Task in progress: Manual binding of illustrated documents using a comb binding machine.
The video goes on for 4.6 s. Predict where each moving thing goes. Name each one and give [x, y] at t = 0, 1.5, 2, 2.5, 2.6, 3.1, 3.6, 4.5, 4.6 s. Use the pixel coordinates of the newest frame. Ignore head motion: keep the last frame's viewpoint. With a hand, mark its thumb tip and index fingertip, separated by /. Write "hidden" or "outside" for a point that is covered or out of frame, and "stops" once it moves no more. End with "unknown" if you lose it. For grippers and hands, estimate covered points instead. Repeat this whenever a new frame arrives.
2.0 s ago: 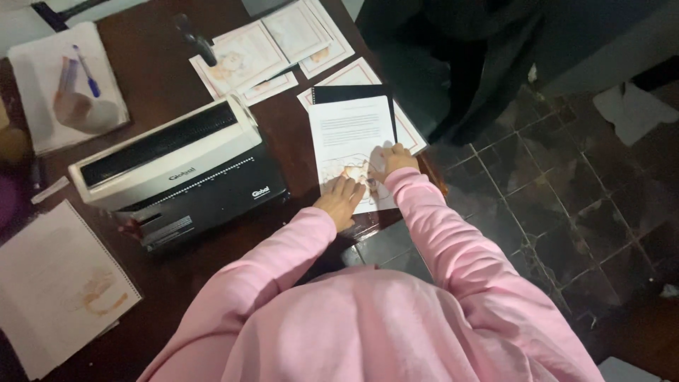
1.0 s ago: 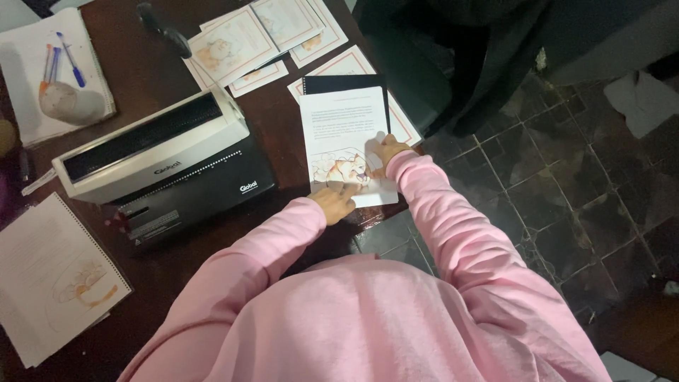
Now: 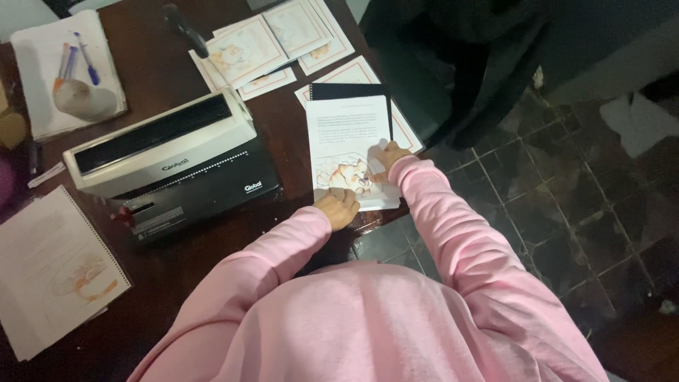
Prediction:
printed pages with orange cat and cup drawings: [352, 153] [193, 189] [211, 177] [246, 171] [245, 168] [262, 160] [268, 193] [251, 194] [250, 195]
left hand: [348, 211]/[349, 202] [198, 203]/[152, 172] [147, 216]/[134, 199] [185, 200]/[170, 192] [183, 199]/[170, 190] [208, 212]/[194, 203] [225, 232]/[204, 223] [240, 231]/[256, 198] [239, 232]/[255, 199]

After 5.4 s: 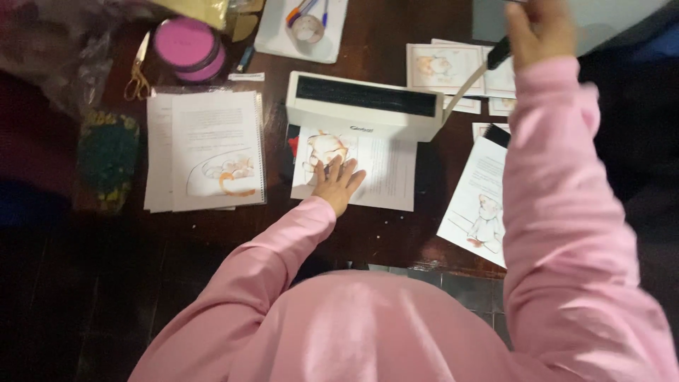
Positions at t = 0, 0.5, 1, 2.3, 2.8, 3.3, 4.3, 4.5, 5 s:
printed pages with orange cat and cup drawings: [354, 170] [354, 168] [353, 168] [212, 134] [213, 142] [232, 156] stops
printed pages with standing animal and blue drawings: [481, 202] [481, 202] [481, 202] [481, 202] [481, 202] [497, 200] [541, 207] [540, 210] [537, 211]
binding machine lever with black handle: [517, 37] [445, 218] [507, 106] [511, 63] stops
left hand: [335, 194]/[363, 171] [336, 192]/[361, 172] [335, 194]/[361, 173] [186, 145]/[179, 138] [182, 148]/[164, 129] [365, 217]/[365, 205] [460, 225]/[459, 201] [473, 247]/[470, 209] [475, 247]/[470, 212]
right hand: [508, 23]/[521, 18] [437, 216]/[446, 205] [489, 92]/[496, 95] [459, 216]/[464, 209] [449, 227]/[462, 218] [492, 236]/[517, 227] [476, 215]/[478, 220] [463, 214]/[463, 221] [464, 216]/[459, 219]

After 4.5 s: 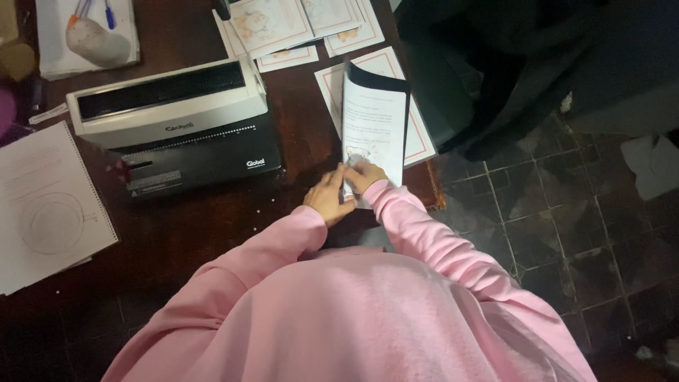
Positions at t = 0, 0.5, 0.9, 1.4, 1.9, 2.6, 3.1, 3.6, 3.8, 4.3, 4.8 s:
printed pages with standing animal and blue drawings: [372, 141] [375, 143] [373, 141] [370, 141] [347, 121] [233, 137] [243, 128] [245, 178] [238, 169] [225, 167] [218, 170]
left hand: [353, 199]/[340, 161] [356, 198]/[343, 164] [352, 197]/[341, 163] [342, 195]/[333, 161] [326, 182]/[315, 160] [182, 153]/[180, 143] [195, 153]/[189, 143] [209, 204]/[193, 195] [194, 203]/[173, 194] [214, 210]/[216, 172] [201, 207]/[221, 169]
right hand: [343, 168]/[352, 174] [349, 169]/[350, 173] [347, 168]/[349, 174] [351, 169]/[351, 171] [340, 155]/[336, 158] [301, 127]/[303, 114] [303, 134]/[306, 126] [307, 172]/[317, 146] [299, 164]/[309, 140] [288, 160]/[299, 136] [290, 112]/[308, 100]

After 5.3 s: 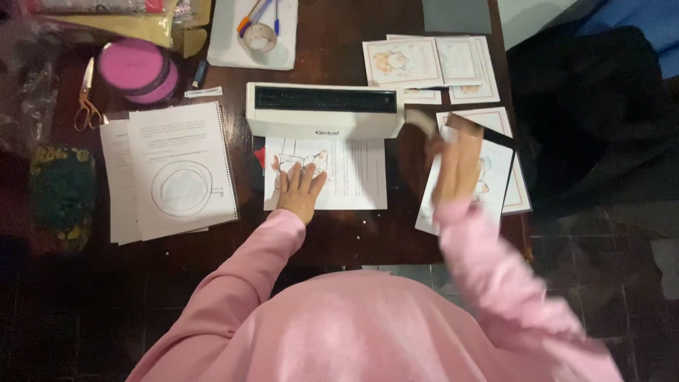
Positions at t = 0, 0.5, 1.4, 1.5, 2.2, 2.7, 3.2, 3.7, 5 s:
printed pages with standing animal and blue drawings: [327, 173] [326, 174] [327, 198] [309, 184] [179, 157] [172, 167] stops
printed pages with granny and striped cat drawings: [486, 187] [486, 187] [486, 187] [486, 187] [486, 187] [451, 186] [448, 183] [449, 184] [472, 167]
binding machine lever with black handle: [454, 149] [430, 199] [447, 44] stops
left hand: [301, 197]/[324, 172] [303, 199]/[323, 173] [297, 220]/[309, 208] [259, 205]/[263, 204] [148, 176]/[129, 160] [368, 221]/[365, 199] [410, 191]/[397, 176] [410, 194]/[399, 186] [429, 183]/[422, 183]
right hand: [442, 146]/[435, 137] [410, 201]/[413, 187] [468, 120]/[474, 103] [450, 156]/[455, 142] [424, 223]/[433, 214] [459, 210]/[489, 204] [452, 215]/[477, 200] [453, 216]/[475, 199] [483, 182]/[530, 153]

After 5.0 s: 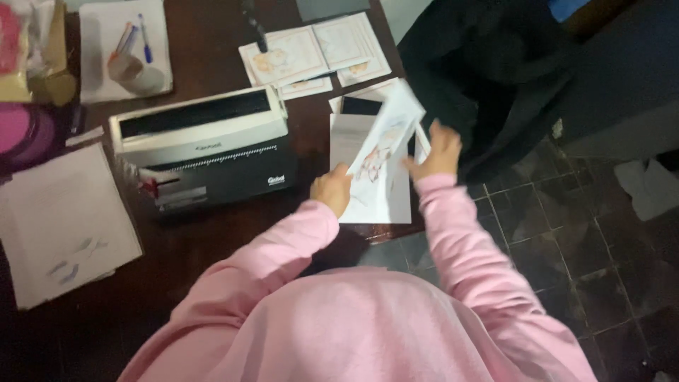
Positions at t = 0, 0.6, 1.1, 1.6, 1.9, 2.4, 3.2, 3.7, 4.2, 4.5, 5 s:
printed pages with granny and striped cat drawings: [380, 151] [252, 171] [249, 175] [270, 149] [265, 183] [260, 185] [257, 186] [259, 188] [255, 185] [259, 193] [258, 184]
binding machine lever with black handle: [256, 29] [256, 29] [256, 29] [256, 29] [256, 29] [256, 29] [256, 29] [256, 29] [329, 191] [340, 222] [307, 4]
left hand: [351, 176]/[345, 178] [200, 183]/[194, 170] [211, 187]/[198, 173] [218, 180]/[206, 171] [229, 215]/[201, 201] [223, 214]/[201, 198] [262, 223]/[264, 186] [250, 215]/[264, 188] [245, 212]/[262, 185] [251, 213]/[263, 189] [246, 214]/[265, 184]
right hand: [404, 161]/[436, 122] [318, 144]/[320, 134] unknown

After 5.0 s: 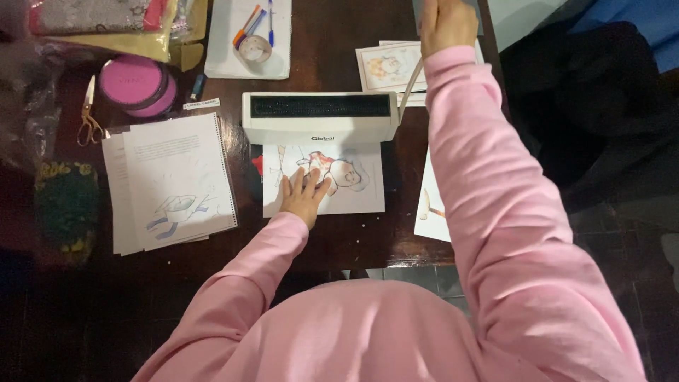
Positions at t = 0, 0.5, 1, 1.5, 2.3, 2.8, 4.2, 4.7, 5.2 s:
printed pages with granny and striped cat drawings: [323, 178] [312, 206] [170, 176] [155, 197] stops
printed pages with curled orange tail drawing: [431, 202] [431, 202] [431, 202] [431, 202] [468, 189] [476, 187] [431, 222] [433, 223] [379, 197]
binding machine lever with black handle: [440, 16] [417, 51] stops
left hand: [306, 204]/[330, 179] [292, 230]/[299, 220] [140, 191]/[129, 180] [173, 188]/[166, 182] [399, 262]/[414, 243] [401, 260]/[416, 242] [398, 257]/[417, 239] [396, 256]/[414, 240] [317, 168]/[316, 144]
right hand: outside/[430, 14] [445, 139]/[454, 120] [433, 222]/[441, 211] [438, 209]/[446, 192] [429, 163]/[449, 137] [425, 159]/[446, 139] [406, 186]/[406, 189] [418, 198]/[423, 188] [449, 185]/[458, 179]

